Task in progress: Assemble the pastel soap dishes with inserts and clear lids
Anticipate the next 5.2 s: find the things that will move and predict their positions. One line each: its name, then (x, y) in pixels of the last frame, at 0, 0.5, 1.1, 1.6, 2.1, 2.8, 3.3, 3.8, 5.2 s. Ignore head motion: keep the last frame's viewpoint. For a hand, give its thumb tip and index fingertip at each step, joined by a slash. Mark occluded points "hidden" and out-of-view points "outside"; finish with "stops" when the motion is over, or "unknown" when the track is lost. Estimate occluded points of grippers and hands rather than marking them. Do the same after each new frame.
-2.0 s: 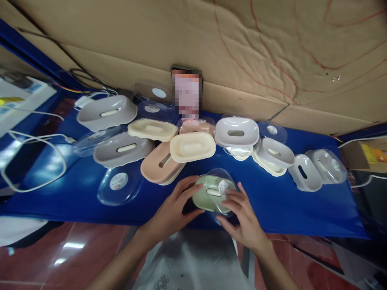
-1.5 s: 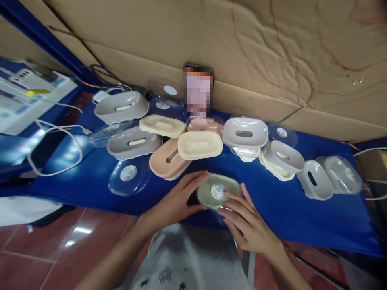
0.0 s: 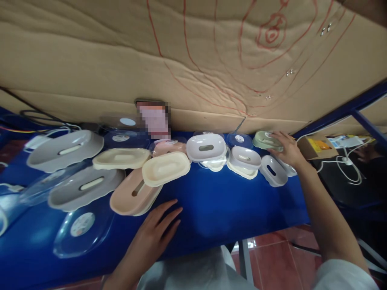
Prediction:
grey soap dish: (245, 159) (245, 159) (215, 206) (195, 207) (194, 208) (194, 214) (190, 216) (190, 215) (232, 163)
clear lid with sticker: hidden hidden (215, 155) (215, 155) (208, 150) (192, 211) (186, 212) (189, 213) (237, 161)
grey soap dish: (206, 147) (206, 147) (206, 147) (206, 147) (206, 147) (206, 147) (206, 147) (206, 147) (201, 191)
left hand: (176, 221)/(183, 209) (177, 219)/(184, 209) (211, 225)/(218, 212) (189, 224)/(194, 212) (191, 225)/(194, 209) (193, 238)/(185, 197) (193, 240)/(186, 195) (191, 236)/(188, 198) (193, 205)/(201, 197)
right hand: (267, 147)/(269, 135) (259, 163)/(257, 152) (238, 215)/(233, 200) (228, 169)/(221, 161) (216, 161)/(217, 137) (209, 233)/(206, 209) (206, 231)/(201, 209) (206, 231)/(200, 210) (220, 210)/(215, 194)

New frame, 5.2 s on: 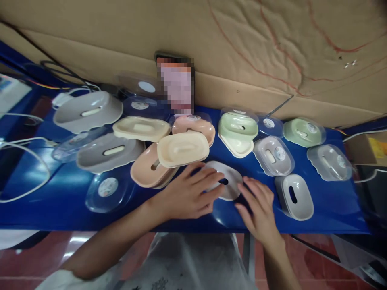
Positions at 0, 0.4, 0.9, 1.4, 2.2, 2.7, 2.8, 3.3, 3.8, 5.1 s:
grey soap dish: (224, 180) (251, 172) (217, 180) (214, 175) (210, 169) (213, 166) (213, 167) (214, 167) (218, 176) (305, 160)
cream oval insert: (183, 148) (206, 169) hidden hidden hidden hidden hidden hidden hidden hidden
clear lid with sticker: (240, 116) (240, 116) (240, 116) (240, 116) (238, 120) (236, 125) (237, 130) (231, 152) (219, 174) (308, 157)
left hand: (211, 192)/(221, 186) (209, 189)/(212, 189) (209, 198)/(220, 174) (206, 193)/(217, 167) (206, 183)/(213, 154) (209, 181)/(212, 148) (209, 181)/(212, 148) (211, 184)/(209, 145) (210, 193)/(218, 154) (215, 184)/(224, 176)
right hand: (239, 202)/(237, 185) (250, 191)/(251, 178) (219, 200)/(212, 189) (215, 194)/(209, 183) (241, 129)/(245, 117) (235, 142)/(243, 123) (238, 141)/(246, 123) (237, 177)/(232, 166) (227, 193)/(218, 184) (309, 176)/(318, 161)

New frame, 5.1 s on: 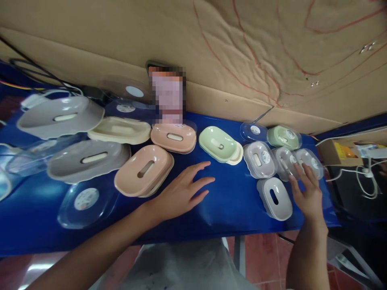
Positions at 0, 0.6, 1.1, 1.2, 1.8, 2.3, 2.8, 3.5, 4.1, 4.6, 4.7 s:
green soap dish: (218, 143) (217, 143) (223, 147) (221, 151) (215, 152) (210, 158) (211, 159) (210, 161) (250, 152) (298, 143) (298, 145)
cream oval insert: (235, 154) (224, 157) (216, 159) (214, 160) (215, 165) hidden hidden hidden hidden hidden hidden
clear lid with sticker: (177, 127) (177, 127) (177, 127) (177, 127) (177, 127) (177, 130) (212, 154) (212, 161) (254, 153) (300, 141) (300, 144)
left hand: (205, 190)/(214, 181) (203, 186)/(213, 174) (203, 187)/(213, 176) (202, 185)/(212, 173) (201, 183)/(211, 170) (164, 139)/(172, 127) (200, 171)/(210, 165) (199, 179)/(209, 173) (206, 183)/(215, 179) (204, 181)/(212, 179) (204, 180)/(211, 178)
right hand: (290, 178)/(296, 164) (224, 165)/(221, 148) (226, 166)/(228, 153) (226, 169)/(225, 157) (225, 170)/(221, 159) (220, 174)/(209, 165) (219, 175)/(228, 150) (220, 175)/(218, 158) (252, 169)/(270, 147) (283, 146)/(311, 133) (261, 143)/(277, 128)

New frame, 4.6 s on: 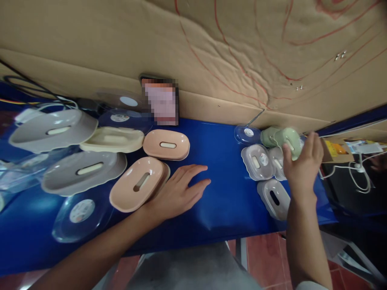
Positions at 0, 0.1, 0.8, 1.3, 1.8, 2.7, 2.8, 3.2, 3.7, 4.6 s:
peach soap dish: (139, 184) (139, 184) (130, 177) (164, 179) (157, 190) (178, 190) (178, 190) (186, 182) (190, 179) (224, 142)
clear lid with sticker: (248, 134) (248, 134) (210, 158) (218, 155) (220, 156) (216, 155) (210, 158) (184, 181) (188, 177) (225, 138)
left hand: (200, 184)/(208, 182) (200, 184)/(207, 181) (171, 182)/(173, 168) (161, 202)/(168, 191) (164, 207)/(166, 197) (132, 221)/(122, 209) (160, 215)/(148, 197) (178, 199)/(167, 177) (184, 198)/(174, 174) (112, 220)/(103, 205)
right hand: (276, 146)/(301, 132) (254, 144)/(269, 129) (213, 172)/(211, 154) (220, 168)/(220, 151) (203, 188)/(193, 174) (221, 168)/(221, 151) (217, 174)/(214, 157) (201, 193)/(186, 185) (204, 190)/(191, 179) (218, 169)/(218, 152)

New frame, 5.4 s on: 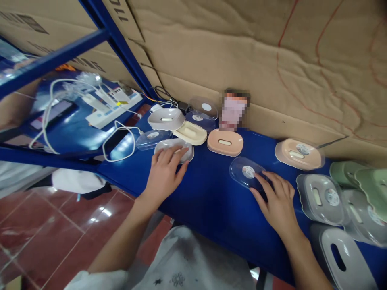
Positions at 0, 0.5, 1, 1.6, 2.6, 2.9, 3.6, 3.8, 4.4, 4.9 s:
peach soap dish: (225, 143) (225, 143) (229, 150) (220, 185) (241, 177) (242, 177) (240, 170) (239, 170) (245, 174) (328, 162)
clear lid with sticker: (248, 172) (253, 170) (263, 167) (274, 166) (274, 169) (274, 169) (243, 170) (240, 171) (246, 173) (334, 160)
left hand: (187, 160)/(189, 147) (209, 141)/(214, 131) (223, 162)/(229, 158) (205, 197)/(216, 194) (234, 189)/(235, 185) (233, 193)/(239, 187) (228, 185)/(237, 154) (227, 186)/(237, 154) (230, 187)/(240, 159) (208, 163)/(216, 156)
right hand: (254, 189)/(254, 173) (258, 187)/(258, 173) (261, 183)/(266, 167) (264, 184)/(262, 165) (249, 202)/(251, 180) (249, 197)/(242, 185) (247, 190)/(249, 171) (243, 191)/(241, 173) (252, 192)/(251, 173) (318, 178)/(348, 162)

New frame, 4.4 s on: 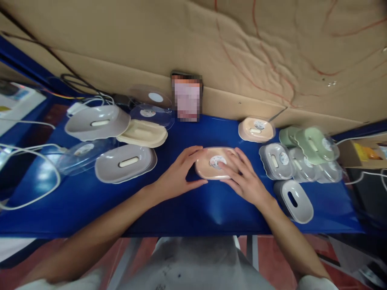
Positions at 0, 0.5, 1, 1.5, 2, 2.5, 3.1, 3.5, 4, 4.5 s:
peach soap dish: (216, 164) (278, 132) (281, 135) stops
clear lid with sticker: (217, 162) (282, 130) stops
grey soap dish: (126, 163) (126, 163) (168, 172) (198, 177) (200, 176) (226, 151) (225, 153) (224, 153) (200, 174) (197, 176)
cream oval insert: (143, 133) (143, 133) (157, 146) (163, 151) stops
clear lid with sticker: (86, 155) (86, 155) (86, 155) (86, 155) (86, 155) (86, 155) (126, 171) (132, 172) (132, 172) (143, 170)
left hand: (205, 181)/(207, 151) (174, 165)/(181, 155) (172, 195)/(184, 183) (167, 168)/(169, 155) (195, 196)/(193, 162) (160, 198)/(164, 183) (131, 185)/(130, 172) (181, 203)/(184, 186) (185, 193)/(184, 172) (147, 187)/(140, 167)
right hand: (227, 177)/(221, 162) (274, 148)/(291, 129) (211, 186)/(204, 167) (213, 187)/(204, 180) (208, 192)/(203, 179) (227, 170)/(221, 158) (216, 183)/(207, 174) (226, 170)/(220, 158) (212, 188)/(198, 183) (210, 190)/(208, 171)

